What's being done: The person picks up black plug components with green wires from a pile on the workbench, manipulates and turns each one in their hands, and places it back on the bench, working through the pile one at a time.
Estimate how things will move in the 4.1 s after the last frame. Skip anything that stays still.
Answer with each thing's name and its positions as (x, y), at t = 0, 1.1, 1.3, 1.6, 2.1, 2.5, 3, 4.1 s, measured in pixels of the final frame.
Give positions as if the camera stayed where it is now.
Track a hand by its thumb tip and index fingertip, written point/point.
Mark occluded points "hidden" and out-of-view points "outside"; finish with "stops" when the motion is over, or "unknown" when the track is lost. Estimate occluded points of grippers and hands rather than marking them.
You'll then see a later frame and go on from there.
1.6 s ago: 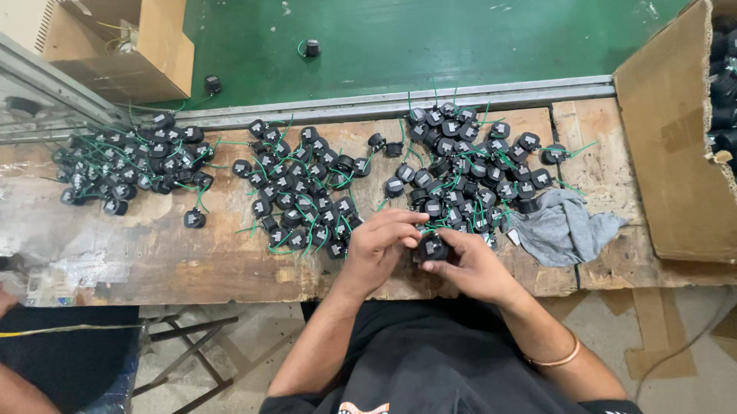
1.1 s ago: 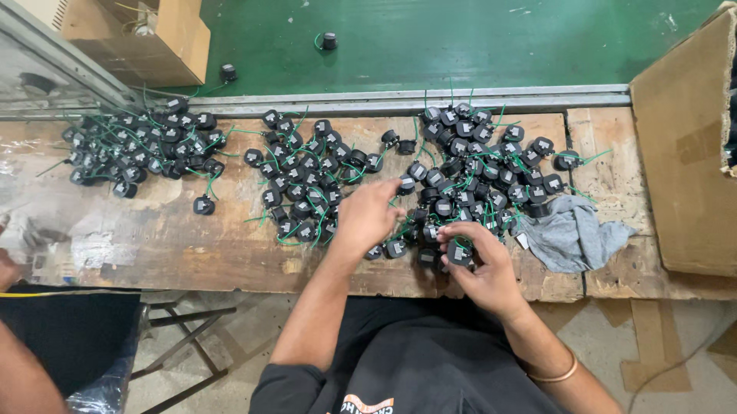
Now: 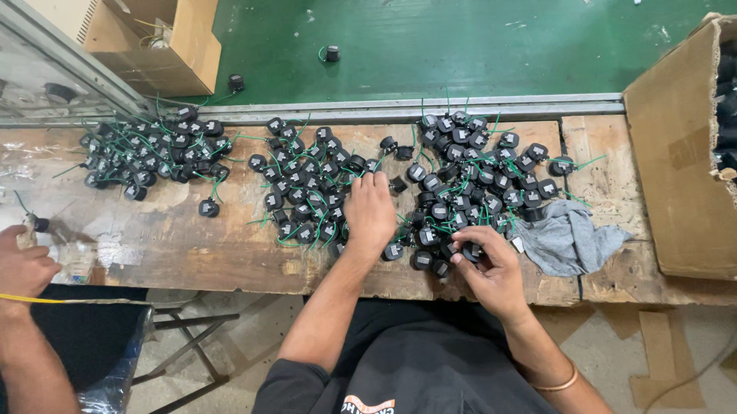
black plug with green wire: hidden (440, 279) (447, 276) (456, 279) hidden hidden hidden hidden
black plug with green wire: (388, 144) (388, 144) (388, 144) (387, 161) (438, 275) (441, 279) (457, 295) (479, 283)
black plug with green wire: hidden hidden hidden hidden (356, 160) (356, 160) (357, 161) (447, 272)
left hand: (384, 193)/(383, 187) (434, 268)/(418, 255) (395, 184)/(380, 174) (385, 158)/(382, 156) (435, 251)/(435, 243) (445, 273)/(428, 264) (361, 171)/(358, 165) (423, 229)/(412, 219)
right hand: (455, 257)/(458, 236) (424, 287)/(430, 270) (430, 285)/(433, 263) (437, 281)/(433, 259) (424, 290)/(424, 262) (426, 293)/(430, 270) (427, 297)/(449, 290) (454, 286)/(450, 260)

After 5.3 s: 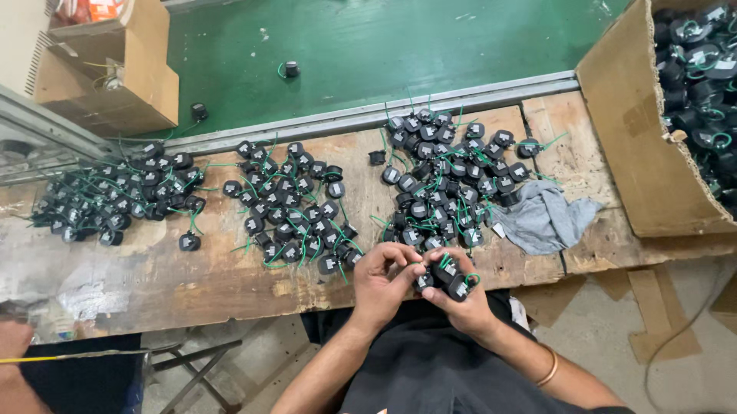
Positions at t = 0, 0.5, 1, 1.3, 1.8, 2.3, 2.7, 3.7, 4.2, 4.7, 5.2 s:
black plug with green wire: hidden hidden hidden hidden (370, 218) (451, 241) (450, 253) hidden hidden hidden hidden
black plug with green wire: hidden hidden hidden hidden hidden (423, 242) (421, 254) (447, 256) hidden hidden hidden
black plug with green wire: (335, 190) (335, 190) (335, 190) (335, 190) (335, 190) (335, 190) (335, 190) (335, 190) (335, 190) (343, 187) (431, 233)
left hand: (424, 271)/(406, 260) (281, 267)/(273, 260) (288, 255)/(280, 245) (330, 208)/(318, 186) (359, 197)/(350, 179) (415, 222)/(422, 214) (424, 252)/(406, 243) (447, 247)/(434, 254) (363, 234)/(343, 215) (357, 197)/(343, 181) (431, 240)/(416, 230)
right hand: (425, 291)/(436, 257) (685, 116)/(730, 88) (643, 99)/(661, 83) (600, 158)/(600, 146) (449, 256)/(450, 211) (428, 248)/(422, 229) (430, 264)/(425, 249) (429, 251)/(430, 230) unknown

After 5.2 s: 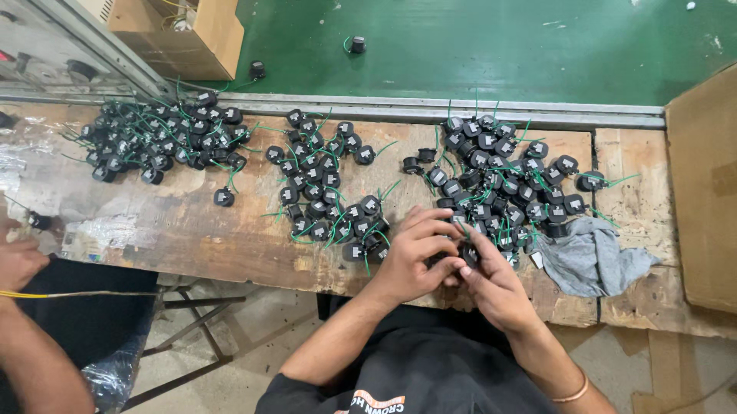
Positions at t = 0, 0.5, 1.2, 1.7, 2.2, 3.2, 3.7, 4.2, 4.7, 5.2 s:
black plug with green wire: (468, 253) (466, 272) (485, 265) hidden hidden hidden hidden hidden hidden hidden
black plug with green wire: (370, 205) (370, 205) (427, 237) (471, 263) (477, 270) hidden hidden hidden hidden hidden
black plug with green wire: (364, 154) (364, 154) (364, 154) (364, 154) (398, 190) (475, 273) (692, 272) hidden hidden hidden
black plug with green wire: hidden hidden hidden hidden hidden hidden hidden hidden (455, 225) (450, 289)
left hand: (459, 256)/(447, 243) (457, 271)/(450, 260) (405, 199)/(401, 190) (459, 257)/(457, 247) (387, 164)/(383, 141) (458, 272)/(456, 263) (386, 218)/(374, 209) (381, 245)/(385, 219) (446, 236)/(446, 224) (457, 283)/(441, 272)
right hand: (460, 274)/(461, 226) (457, 284)/(484, 234) (465, 263)/(475, 232) (455, 271)/(465, 248) (458, 271)/(467, 246) (456, 274)/(463, 256) (605, 268)/(637, 262) unknown

